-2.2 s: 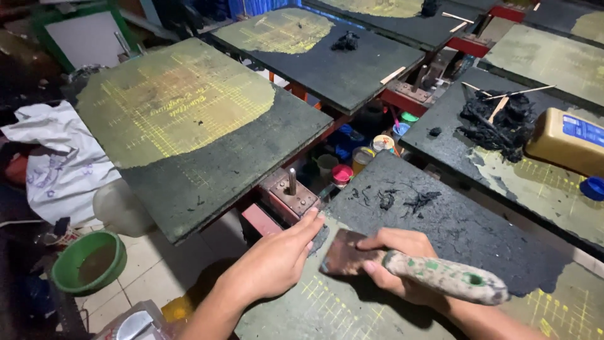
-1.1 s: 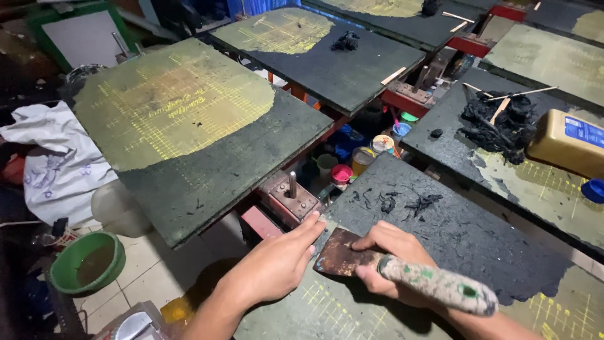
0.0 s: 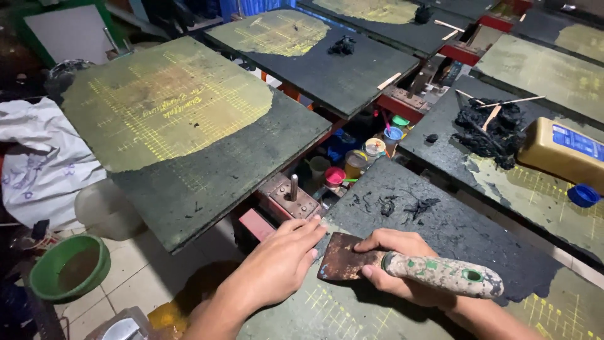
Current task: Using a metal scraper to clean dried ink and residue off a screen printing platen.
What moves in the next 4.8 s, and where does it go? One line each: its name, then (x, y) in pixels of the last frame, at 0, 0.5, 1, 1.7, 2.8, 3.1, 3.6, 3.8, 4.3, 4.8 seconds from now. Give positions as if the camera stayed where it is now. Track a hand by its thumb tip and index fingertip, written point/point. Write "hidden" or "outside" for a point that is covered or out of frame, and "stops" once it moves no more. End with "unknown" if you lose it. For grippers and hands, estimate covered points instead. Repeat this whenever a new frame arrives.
metal scraper with paint-crusted handle: (396, 264) (402, 269) (396, 268) (393, 272) (395, 266) (396, 264) (393, 280) (393, 280) (410, 277) (380, 304)
left hand: (315, 251)/(324, 228) (307, 251)/(324, 228) (304, 253)/(324, 229) (304, 252)/(326, 229) (305, 255)/(325, 231) (305, 253)/(326, 231) (303, 256)/(312, 226) (314, 254)/(313, 228) (308, 252)/(312, 227) (308, 252)/(311, 227)
right hand: (364, 266)/(358, 254) (370, 266)/(368, 259) (362, 267)/(363, 256) (359, 274)/(355, 259) (360, 266)/(361, 255) (362, 265)/(359, 252) (361, 278)/(356, 262) (360, 278)/(355, 263) (380, 272)/(370, 255) (347, 301)/(350, 277)

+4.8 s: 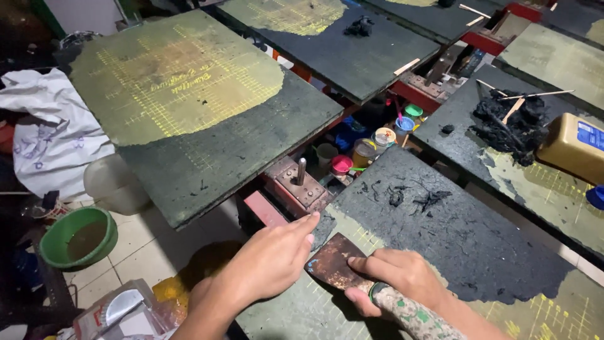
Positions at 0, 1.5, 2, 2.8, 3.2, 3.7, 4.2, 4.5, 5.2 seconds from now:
metal scraper with paint-crusted handle: (382, 295) (398, 273) (401, 268) (397, 269) (397, 268) (390, 279) (387, 278) (407, 258) (388, 281)
left hand: (312, 238)/(316, 214) (305, 244)/(315, 214) (304, 239)/(317, 215) (313, 242)/(318, 214) (303, 235)/(319, 213) (306, 229)/(320, 218) (307, 236)/(321, 219) (304, 233)/(319, 216) (304, 242)/(318, 230)
right hand: (348, 289)/(353, 266) (369, 259)/(370, 250) (370, 259)/(371, 247) (366, 256)/(371, 255) (365, 256)/(369, 250) (360, 268)/(363, 258) (355, 273)/(362, 257) (376, 248)/(373, 239) (359, 270)/(364, 263)

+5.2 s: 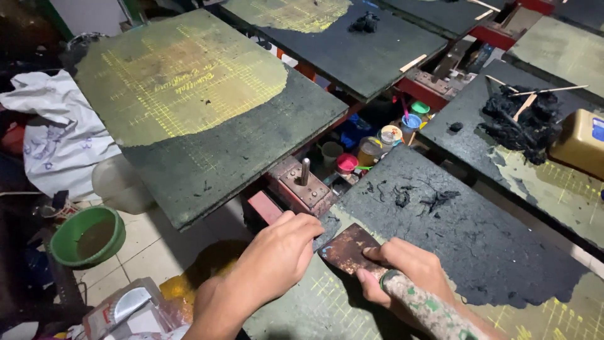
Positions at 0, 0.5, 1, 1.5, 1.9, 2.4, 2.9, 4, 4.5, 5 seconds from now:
metal scraper with paint-crusted handle: (394, 283) (394, 283) (399, 284) (400, 276) (384, 299) (395, 283) (395, 278) (464, 223) (409, 171) (385, 165)
left hand: (308, 243)/(322, 231) (309, 242)/(320, 230) (313, 241)/(325, 225) (305, 240)/(325, 224) (297, 243)/(324, 227) (301, 243)/(324, 226) (303, 240)/(325, 222) (324, 257)/(324, 220) (345, 266)/(342, 221) (331, 249)/(322, 211)
right hand: (364, 272)/(369, 264) (361, 273)/(374, 266) (368, 271)/(370, 261) (368, 262)/(377, 257) (356, 292)/(369, 277) (368, 270)/(376, 268) (366, 267)/(372, 263) (425, 223)/(436, 208) (396, 181)/(388, 163) (386, 128)/(374, 149)

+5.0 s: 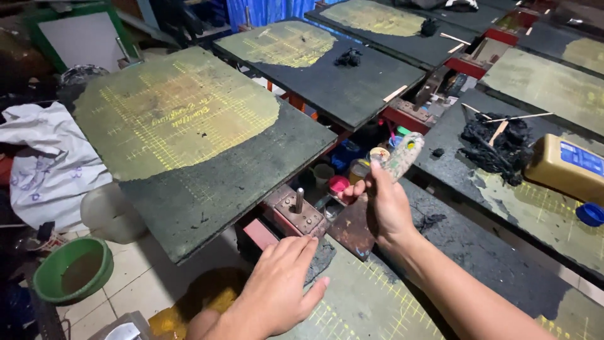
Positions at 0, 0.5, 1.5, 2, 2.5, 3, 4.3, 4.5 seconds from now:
left hand: (327, 280)/(316, 241) (329, 282)/(320, 242) (326, 286)/(327, 256) stops
right hand: (374, 161)/(364, 181) (360, 168)/(365, 189) (360, 169)/(366, 190) (356, 172)/(362, 189) (367, 172)/(377, 194) (358, 176)/(367, 194) (364, 176)/(372, 193) (361, 174)/(368, 190)

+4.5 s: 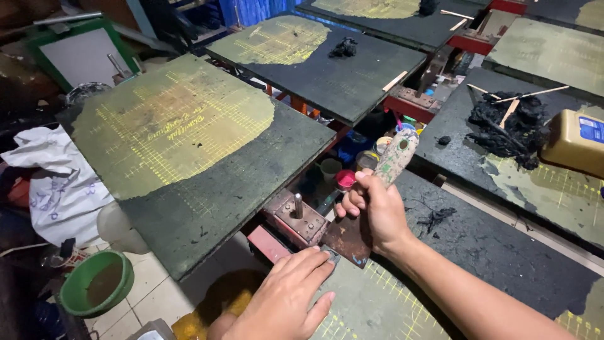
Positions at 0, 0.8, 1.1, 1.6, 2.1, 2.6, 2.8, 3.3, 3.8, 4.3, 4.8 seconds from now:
metal scraper with paint-crusted handle: (371, 197) (368, 197) (368, 196) (371, 192) (374, 194) (370, 193) (381, 190) (377, 197) (372, 193) (372, 192) (368, 197)

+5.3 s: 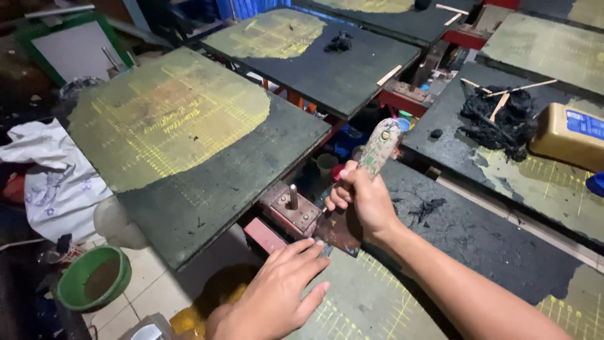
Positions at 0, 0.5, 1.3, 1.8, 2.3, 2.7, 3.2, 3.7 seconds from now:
metal scraper with paint-crusted handle: (360, 187) (359, 187) (359, 187) (356, 185) (371, 182) (377, 181) (378, 192) (378, 194)
left hand: (327, 285)/(329, 263) (326, 285)/(329, 263) (312, 259)/(312, 238) (312, 266)/(315, 240) (331, 278)/(330, 246) (327, 278)/(324, 237) (325, 277)/(324, 248) (326, 277)/(325, 249)
right hand: (340, 173)/(351, 183) (341, 172)/(353, 185) (345, 167)/(353, 185) (336, 168)/(349, 188) (367, 154)/(367, 175) (359, 159)/(368, 179) (362, 171)/(371, 189) (358, 179)/(372, 196)

